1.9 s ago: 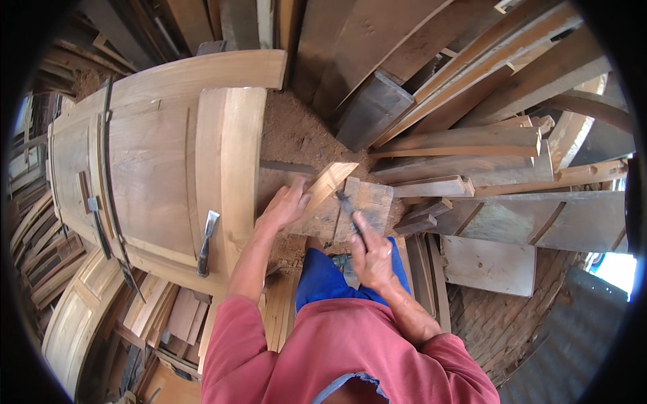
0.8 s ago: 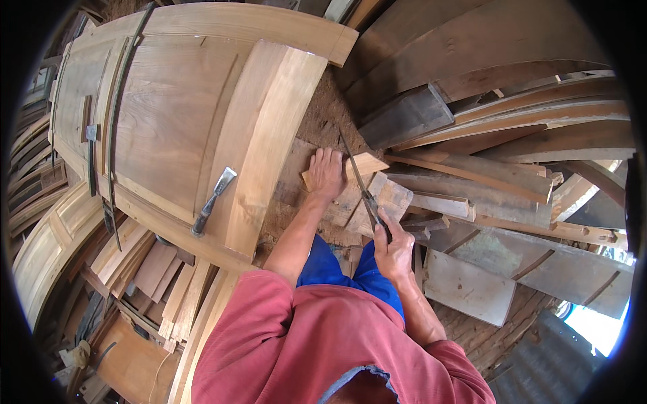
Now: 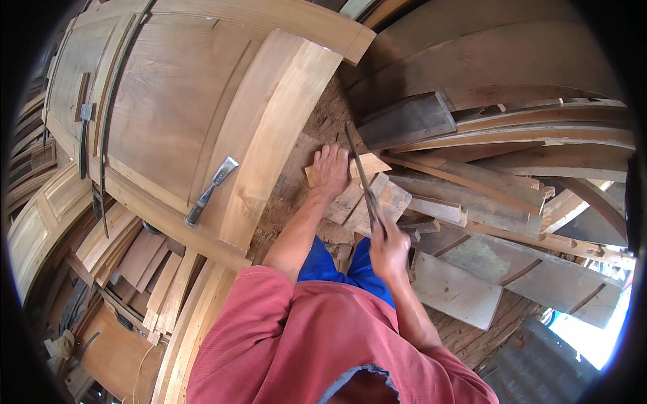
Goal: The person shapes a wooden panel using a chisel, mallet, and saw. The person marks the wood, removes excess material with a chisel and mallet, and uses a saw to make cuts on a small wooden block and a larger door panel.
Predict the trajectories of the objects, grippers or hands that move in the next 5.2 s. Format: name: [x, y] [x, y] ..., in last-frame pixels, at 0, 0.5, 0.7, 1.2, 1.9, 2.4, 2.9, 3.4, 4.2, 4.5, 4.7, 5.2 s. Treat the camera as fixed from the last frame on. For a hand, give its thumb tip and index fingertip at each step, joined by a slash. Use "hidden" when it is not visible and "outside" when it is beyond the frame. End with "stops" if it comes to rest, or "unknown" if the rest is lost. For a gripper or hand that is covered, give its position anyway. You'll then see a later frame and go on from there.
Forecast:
hand saw with dark handle: [366, 187] [354, 146] [352, 148] [354, 145] [370, 195] [362, 169] [351, 139] [357, 149] [355, 140] [374, 188] [357, 155] [387, 186]
small pale wooden block: [339, 171] [340, 170] [346, 172] [349, 170] [347, 172] [350, 170] [351, 170] [355, 168] [355, 169] [354, 169] [354, 173] [347, 171]
left hand: [346, 163]/[346, 157] [347, 163]/[348, 155] [342, 154]/[338, 143] [341, 155]/[337, 136] [336, 153]/[332, 136] [339, 152]/[334, 135] [339, 147]/[334, 133] [340, 153]/[334, 138] [341, 149]/[336, 135] [339, 150]/[333, 136] [341, 151]/[335, 136] [352, 177]/[348, 154]
right hand: [377, 216]/[378, 199] [371, 190]/[372, 177] [367, 184]/[368, 169] [375, 188]/[374, 174] [389, 236]/[387, 218] [376, 202]/[376, 188] [368, 179]/[369, 167] [380, 196]/[380, 181] [374, 183]/[375, 168] [388, 222]/[387, 205] [381, 189]/[381, 176] [386, 230]/[395, 211]

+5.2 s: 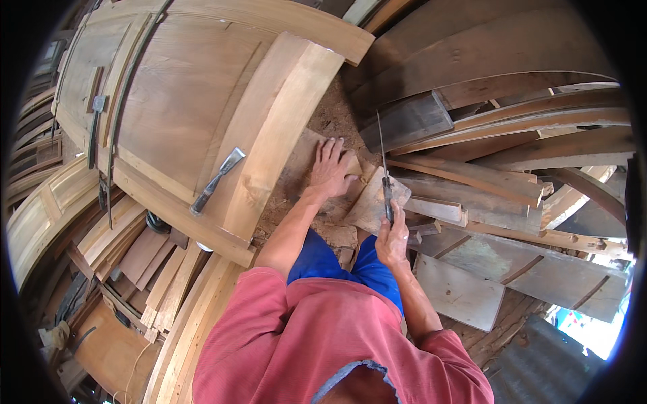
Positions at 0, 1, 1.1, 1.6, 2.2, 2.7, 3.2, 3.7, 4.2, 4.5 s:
hand saw with dark handle: [385, 174] [332, 179] [332, 179] [332, 179] [346, 167] [367, 171] [250, 110] [235, 122] stops
wide chisel with dark handle: [217, 180] [217, 180] [217, 180] [230, 180] [222, 244] [221, 262] [165, 189] [184, 163] [187, 177] [165, 168]
heavy iron hammer: [94, 128] [94, 128] [94, 128] [94, 128] [94, 128] [94, 128] [94, 128] [94, 128] [103, 118] [102, 126]
small pale wooden block: [348, 165] [277, 178] [314, 174] [320, 176] stops
left hand: [353, 172]/[349, 149] [254, 178]/[243, 161] [235, 186]/[211, 162] [235, 201]/[223, 175] [222, 252]/[235, 225] [237, 269]/[221, 246] [197, 230]/[177, 193] [141, 165]/[141, 154] [106, 152]/[102, 149] [111, 169]/[110, 163]
right hand: [386, 221]/[394, 202] [290, 199]/[290, 193] [315, 193]/[313, 192] [317, 203]/[318, 201] [343, 213]/[361, 200] [342, 218]/[359, 199] [257, 186]/[260, 162] [179, 157]/[183, 149] [182, 176]/[191, 155] [155, 170]/[169, 153]

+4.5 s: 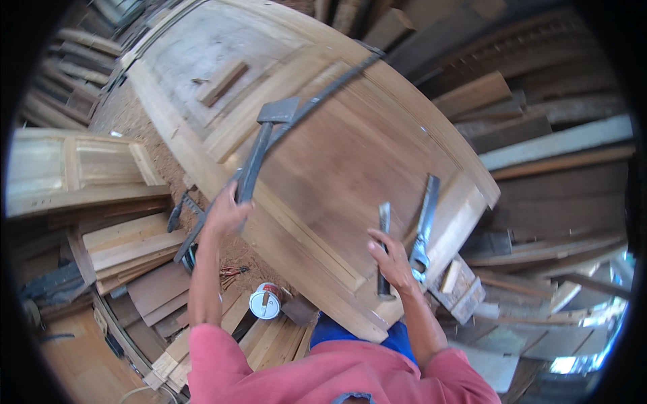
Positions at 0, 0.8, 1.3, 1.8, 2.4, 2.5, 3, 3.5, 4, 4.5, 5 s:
wide chisel with dark handle: [384, 250] [480, 308] [495, 283] [494, 269] [491, 267] [490, 267] [488, 275] [484, 274] [492, 284] [439, 290] [347, 284]
heavy iron hammer: [261, 144] [475, 326] [497, 330] [521, 345] [518, 345] [518, 344] [525, 341] [497, 302] [460, 310] stops
left hand: [252, 205]/[246, 195] [450, 336]/[478, 320] [492, 288]/[491, 283] [494, 272]/[495, 268] [494, 267]/[494, 264] [493, 266]/[493, 263] [489, 277]/[489, 273] [482, 281]/[488, 275] [494, 281]/[494, 276] [433, 293]/[437, 282] [348, 292]/[346, 258]
right hand: [370, 247]/[373, 234] [486, 309]/[477, 304] [500, 321]/[492, 316] [515, 343]/[514, 333] [511, 342]/[512, 332] [511, 342]/[512, 332] [521, 335]/[523, 326] [498, 301]/[501, 296] [462, 303]/[465, 300] [456, 309]/[459, 306] [380, 312]/[383, 305]

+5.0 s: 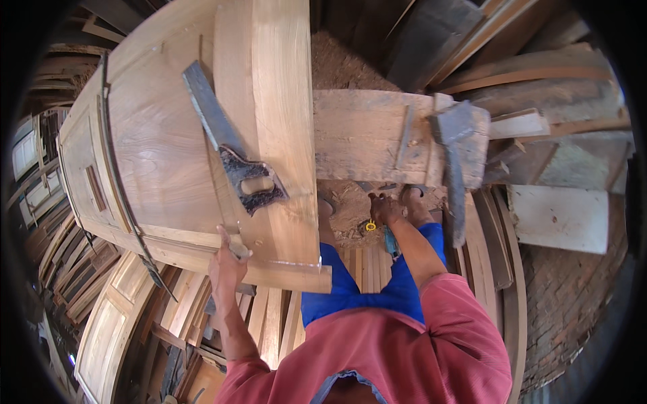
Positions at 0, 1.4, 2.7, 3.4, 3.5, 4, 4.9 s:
wide chisel with dark handle: [237, 245] [316, 284] [347, 350] outside outside outside outside
thin wooden stick: hidden hidden [238, 334] [148, 374] [148, 377] [182, 386] [234, 393]
left hand: [249, 250]/[219, 221] [345, 301]/[375, 290] [216, 360]/[195, 310] [136, 372]/[153, 374] [140, 374]/[153, 375] [239, 395]/[258, 384] [225, 396]/[243, 389]
right hand: [377, 207]/[377, 196] [354, 251]/[327, 249] [323, 343]/[320, 334] outside outside outside outside

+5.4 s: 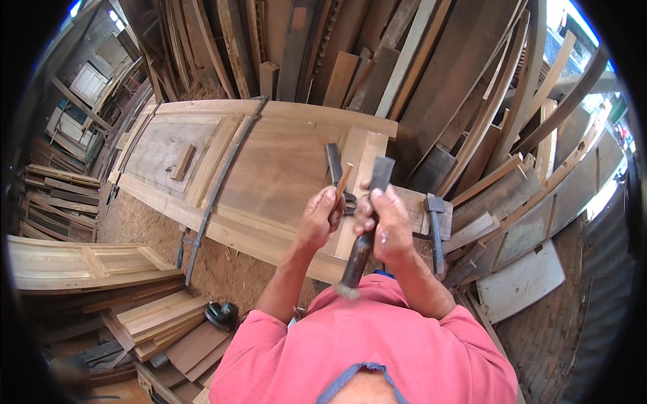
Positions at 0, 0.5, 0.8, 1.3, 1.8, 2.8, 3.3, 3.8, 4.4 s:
wide chisel with dark handle: [367, 227] [350, 255] [386, 241] [352, 255] [372, 241] [317, 256] [364, 251] [330, 221] [324, 259]
thin wooden stick: [341, 187] [350, 188] [332, 202] [353, 180] [331, 204] [315, 171] [314, 243] [305, 213] [314, 187]
left hand: [332, 192]/[340, 206] [340, 219]/[339, 221] [322, 209]/[332, 222] [338, 194]/[354, 201] [321, 204]/[328, 219] [297, 182]/[308, 190] [310, 249]/[319, 256] [294, 212]/[309, 222] [301, 204]/[313, 207]
right hand: [370, 193]/[359, 189] [350, 229]/[344, 231] [390, 206]/[383, 209] [344, 229]/[338, 235] [380, 206]/[374, 208] [305, 227]/[302, 231] [356, 222]/[349, 216] [324, 187]/[316, 186] [311, 233]/[308, 239]

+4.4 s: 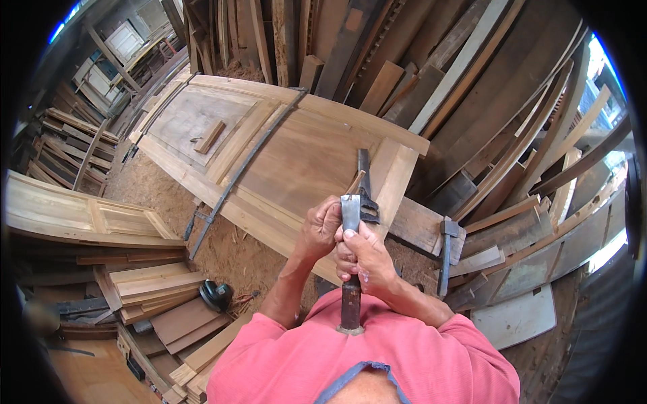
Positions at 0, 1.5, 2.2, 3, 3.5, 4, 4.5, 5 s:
wide chisel with dark handle: [351, 261] [417, 267] [357, 259] [392, 268] [353, 258] [405, 254] [358, 256] [370, 245]
thin wooden stick: [353, 188] hidden [362, 180] [363, 184] [364, 186] [340, 229] [364, 180] [354, 189]
left hand: [337, 202]/[347, 208] [342, 258]/[343, 272] [349, 190]/[358, 201] [361, 248]/[363, 247] [348, 199]/[352, 198] [336, 239]/[341, 246] [345, 190]/[355, 204] [340, 194]/[352, 207]
right hand: [344, 232]/[339, 238] [424, 236]/[413, 237] [363, 216]/[353, 217] [405, 239]/[393, 241] [352, 222]/[345, 226] [417, 222]/[408, 224] [354, 223]/[344, 232] [376, 207]/[367, 212]

